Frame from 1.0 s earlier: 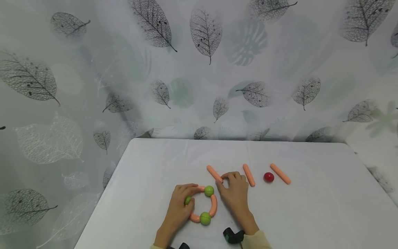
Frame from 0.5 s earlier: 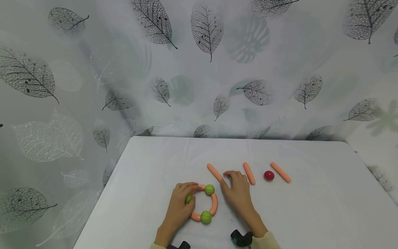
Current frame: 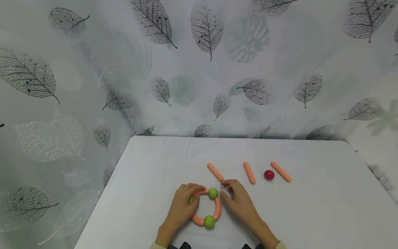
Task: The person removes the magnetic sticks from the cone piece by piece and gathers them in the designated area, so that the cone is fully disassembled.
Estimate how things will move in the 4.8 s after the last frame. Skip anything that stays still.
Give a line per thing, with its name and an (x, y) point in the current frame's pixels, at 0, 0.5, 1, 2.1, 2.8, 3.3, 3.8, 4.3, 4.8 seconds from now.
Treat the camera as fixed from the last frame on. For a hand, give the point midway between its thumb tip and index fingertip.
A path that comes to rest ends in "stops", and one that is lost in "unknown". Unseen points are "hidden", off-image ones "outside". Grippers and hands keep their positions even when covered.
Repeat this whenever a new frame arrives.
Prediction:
green ball: (213, 194) (217, 198) (218, 200) (217, 200) (217, 201) (221, 186) (230, 169) stops
curved orange stick: (218, 209) (222, 216) (221, 217) (221, 218) (221, 218) (221, 214) (220, 210) (218, 206) (218, 205)
left hand: (204, 194) (209, 197) (211, 197) (211, 198) (209, 197) (209, 197) (206, 193) (203, 190) (201, 188)
right hand: (223, 189) (217, 199) (215, 201) (215, 201) (214, 203) (219, 188) (230, 170) stops

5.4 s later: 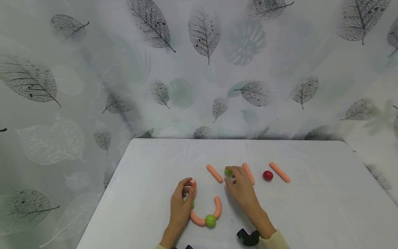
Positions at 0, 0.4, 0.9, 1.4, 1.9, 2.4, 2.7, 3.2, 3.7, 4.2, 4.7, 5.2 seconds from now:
green ball: (192, 204) (191, 204) (190, 203) (192, 199) (199, 186) (202, 182) (202, 184) (205, 186) (205, 186) (206, 188) stops
curved orange stick: (194, 189) (193, 188) (192, 188) (192, 183) (191, 175) (192, 174) (192, 175) (194, 178) stops
curved orange stick: (218, 207) (218, 208) (218, 206) (221, 206) (226, 208) (226, 208) (225, 210) (223, 214) stops
left hand: (195, 184) (194, 183) (191, 183) (191, 179) (189, 174) (189, 174) (190, 174) stops
right hand: (227, 175) (217, 192) (203, 220) (204, 223) (206, 223) (206, 223) (207, 210) (207, 186) (203, 187) (203, 189) stops

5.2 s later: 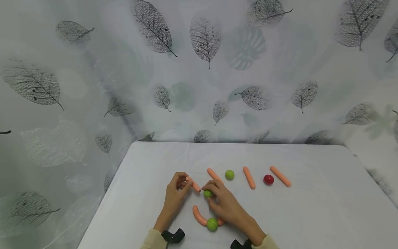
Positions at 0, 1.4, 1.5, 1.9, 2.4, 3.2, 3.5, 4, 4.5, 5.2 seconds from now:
green ball: (208, 194) (205, 179) stops
curved orange stick: (223, 220) (223, 220) (223, 220) (223, 220) (223, 220) (223, 220) (224, 218) (225, 219) (225, 218) (228, 209)
left hand: (193, 180) (197, 177) (197, 177) (195, 177) (194, 191) (208, 221) (210, 224) (214, 226) stops
right hand: (207, 194) (204, 180) (204, 180) (206, 180) (214, 193) (217, 217) (218, 220) (219, 225) (219, 222) (225, 214)

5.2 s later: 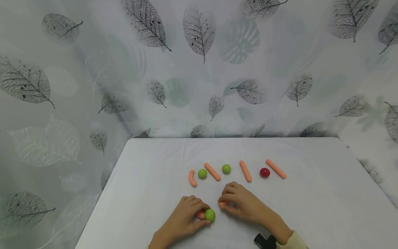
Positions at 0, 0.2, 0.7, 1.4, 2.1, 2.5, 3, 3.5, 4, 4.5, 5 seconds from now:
green ball: (210, 215) (210, 215) (210, 215) (210, 212) (213, 210) (213, 208) (210, 209) (208, 210) (199, 202) (189, 195) (197, 203)
curved orange stick: (225, 203) (227, 200) (230, 194) (234, 185) stops
curved orange stick: (199, 215) (199, 215) (199, 215) (203, 210) (222, 210) (226, 212) (225, 213) (224, 216) (225, 215) (239, 203) (253, 197)
left hand: (212, 218) (212, 218) (212, 217) (213, 215) (216, 211) (216, 207) (218, 210) (218, 211) (208, 204) (197, 196) (203, 205)
right hand: (222, 207) (224, 203) (229, 193) (229, 196) (224, 210) (226, 215) (227, 216) (227, 217) (228, 216) (243, 207) (256, 199)

